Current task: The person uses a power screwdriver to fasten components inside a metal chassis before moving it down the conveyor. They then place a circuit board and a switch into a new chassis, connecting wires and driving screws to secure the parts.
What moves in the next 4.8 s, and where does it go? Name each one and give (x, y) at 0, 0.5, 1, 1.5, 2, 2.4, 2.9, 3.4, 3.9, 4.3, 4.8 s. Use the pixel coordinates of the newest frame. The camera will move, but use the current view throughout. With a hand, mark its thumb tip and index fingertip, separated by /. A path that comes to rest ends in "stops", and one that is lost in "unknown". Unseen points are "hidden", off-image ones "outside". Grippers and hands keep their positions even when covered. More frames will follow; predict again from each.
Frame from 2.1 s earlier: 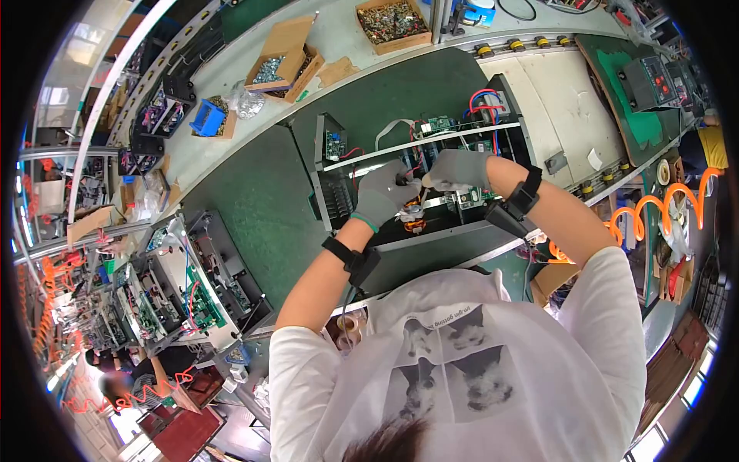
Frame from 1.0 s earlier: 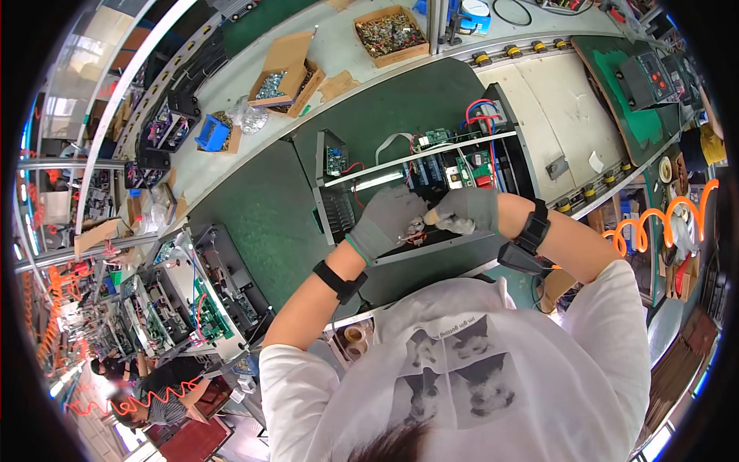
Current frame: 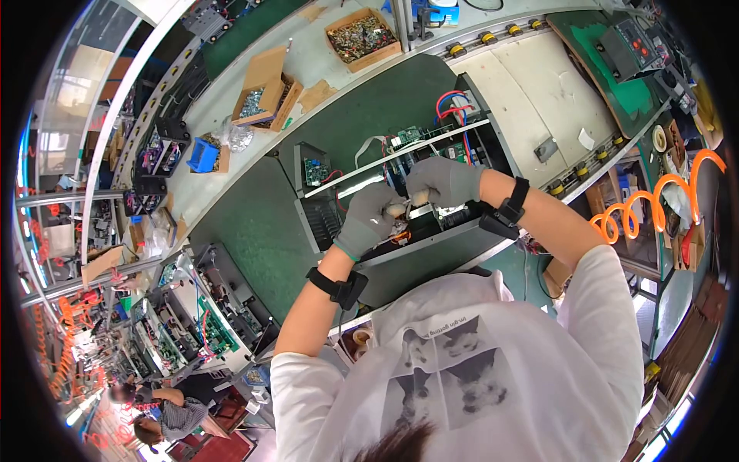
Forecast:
open metal chassis with circuit boards: (404, 191) (404, 191) (404, 191) (403, 185) (418, 185) (483, 143) (493, 138) (465, 151) (448, 158) stops
green conveyor pallet: (375, 110) (375, 110) (375, 110) (375, 110) (366, 124) (419, 108) (434, 102) (414, 93) (411, 86) stops
red pneumatic screwdriver with orange hose: hidden hidden hidden hidden hidden hidden hidden hidden (535, 244) (532, 243) (639, 217)
grey cable with ring terminal: (408, 204) (404, 209) (400, 202) (465, 158) stops
left hand: (397, 206)/(397, 202) (396, 213)/(397, 204) (390, 206)/(392, 200) (336, 197)/(323, 181) (340, 225)/(326, 218) (388, 214)/(378, 205) (368, 258)/(368, 249) (357, 256)/(355, 254) (347, 248)/(348, 247) (329, 254)/(335, 249) (356, 258)/(366, 238)
right hand: (424, 192)/(412, 192) (415, 205)/(419, 205) (420, 196)/(418, 191) (439, 248)/(442, 240) (427, 228)/(440, 227) (506, 173)/(509, 170) (513, 168)/(518, 175) (486, 189)/(492, 186) (528, 271)/(548, 260) (523, 250)/(533, 240) (649, 214)/(643, 182)

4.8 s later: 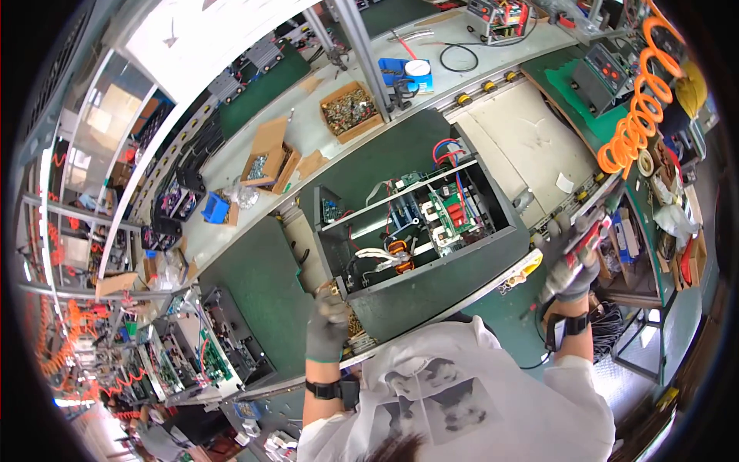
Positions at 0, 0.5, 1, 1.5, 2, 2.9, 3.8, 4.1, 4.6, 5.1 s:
red pneumatic screwdriver with orange hose: (575, 256) (495, 221) (483, 224) (491, 210) (513, 197) (506, 200) (498, 202) (501, 202) (472, 156) (449, 173)
handful of brass screws: (331, 303) (414, 270) (403, 264) (404, 269) hidden hidden hidden hidden hidden hidden
left hand: (319, 303)/(330, 288) (404, 263)/(423, 270) (395, 254)/(414, 255) (395, 244)/(416, 245) (408, 230)/(407, 223) (415, 223)/(411, 229) (414, 226)/(412, 220) stops
right hand: (587, 251)/(581, 221) (515, 204)/(507, 187) (494, 221)/(494, 203) (499, 205)/(494, 188) (519, 182)/(515, 174) (506, 189)/(499, 185) (494, 193)/(490, 187) (494, 193)/(492, 185) (446, 165)/(453, 156) (423, 188)/(427, 177)

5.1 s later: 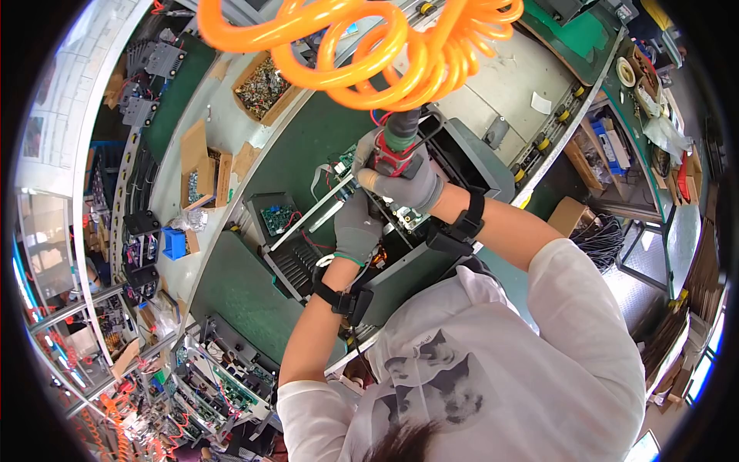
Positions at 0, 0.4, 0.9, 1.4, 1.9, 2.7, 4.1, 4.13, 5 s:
red pneumatic screwdriver with orange hose: (395, 154) (351, 188) (353, 184) (354, 181) (354, 182) (517, 240) (498, 287) (501, 283) (514, 213)
handful of brass screws: hidden hidden hidden hidden hidden (351, 328) (388, 320) (383, 324) hidden
left hand: (373, 208)/(367, 199) (378, 207)/(376, 192) (380, 204)/(375, 192) (374, 202)/(374, 193) (373, 200)/(372, 192) (346, 324)/(347, 300) (378, 302)/(406, 297) (375, 304)/(394, 294) (370, 276)/(381, 269)
right hand: (365, 181)/(365, 166) (345, 209)/(329, 178) (345, 211)/(334, 186) (345, 208)/(340, 192) (343, 207)/(335, 186) (518, 244)/(503, 206) (505, 283)/(494, 253) (510, 280)/(498, 250) (514, 196)/(506, 181)

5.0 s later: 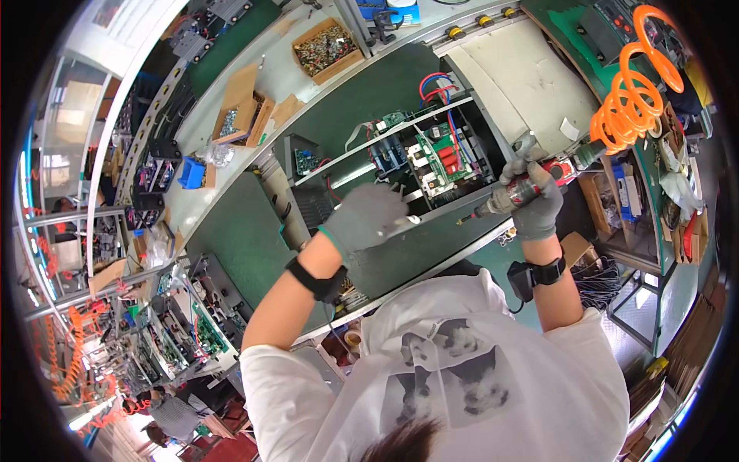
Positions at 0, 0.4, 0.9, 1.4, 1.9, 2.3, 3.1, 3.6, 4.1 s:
red pneumatic screwdriver with orange hose: (533, 185) (540, 178) (533, 175) (530, 176) (529, 174) (530, 175) (519, 178) (520, 177) (525, 176)
white sleeved transformer lead: (410, 198) (421, 206) (424, 208) (415, 199) (416, 193) stops
left hand: (388, 223)/(401, 218) (405, 209)/(411, 208) (414, 212)/(433, 209) (399, 202)/(417, 194) (401, 199)/(404, 197) (409, 198)/(404, 196) (370, 176)/(374, 174) (384, 188)/(386, 182) (401, 198)/(397, 202)
right hand: (536, 168)/(531, 156) (539, 165)/(534, 154) (537, 163)/(528, 154) (530, 165)/(523, 156) (523, 164)/(520, 157) (523, 165)/(519, 156) (511, 170)/(508, 159) stops

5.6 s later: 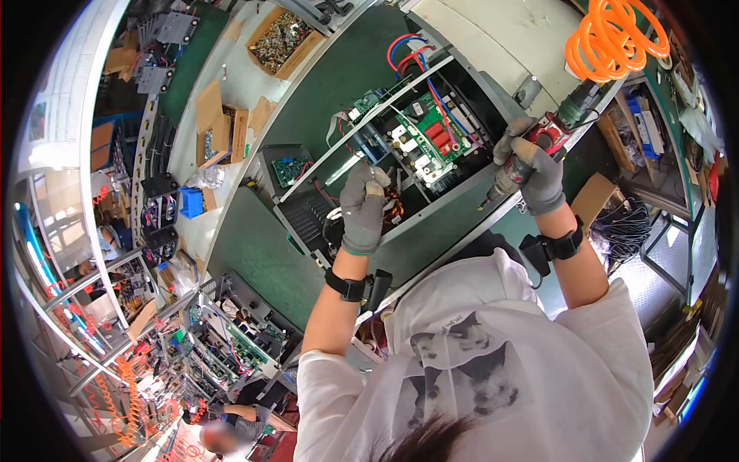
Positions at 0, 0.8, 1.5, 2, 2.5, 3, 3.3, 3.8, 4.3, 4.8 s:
left hand: (378, 182)/(382, 177) (396, 190)/(403, 178) (379, 207)/(396, 195) (396, 264)/(398, 250) (388, 261)/(381, 240) (379, 271)/(373, 262) (401, 196)/(399, 184) (400, 196)/(398, 194) (402, 185)/(400, 181) (405, 190)/(401, 182)
right hand: (518, 145)/(513, 130) (516, 144)/(512, 129) (512, 142)/(509, 128) (512, 142)/(505, 130) (507, 142)/(502, 131) (509, 144)/(505, 133) (509, 145)/(506, 134) (503, 146)/(500, 134) stops

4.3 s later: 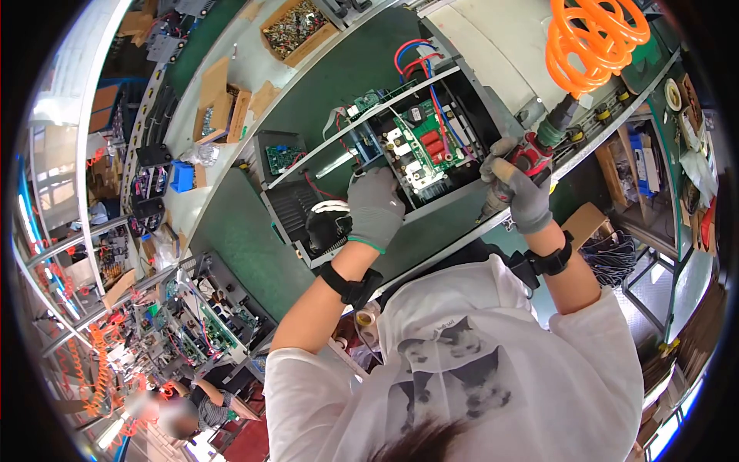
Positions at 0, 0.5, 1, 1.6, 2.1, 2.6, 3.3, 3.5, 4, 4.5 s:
red pneumatic screwdriver with orange hose: (520, 167) (519, 168) (499, 141) (436, 150) (401, 170) (407, 160) (417, 165) (414, 171) (467, 228) (517, 224)
left hand: (391, 188)/(389, 183) (393, 193)/(390, 185) (396, 193)/(394, 182) (396, 195)/(394, 181) (407, 180)/(409, 167) (399, 184)/(400, 180) (402, 182)/(406, 176) (404, 183)/(408, 175) (336, 229)/(334, 211) (370, 251)/(361, 249)
right hand: (497, 165)/(499, 151) (496, 166)/(499, 151) (481, 133)/(475, 113) (396, 169)/(400, 152) (376, 196)/(366, 163) (379, 185)/(367, 171) (382, 181)/(380, 164) (383, 185)/(378, 165) (455, 227)/(451, 171) (511, 219)/(512, 188)

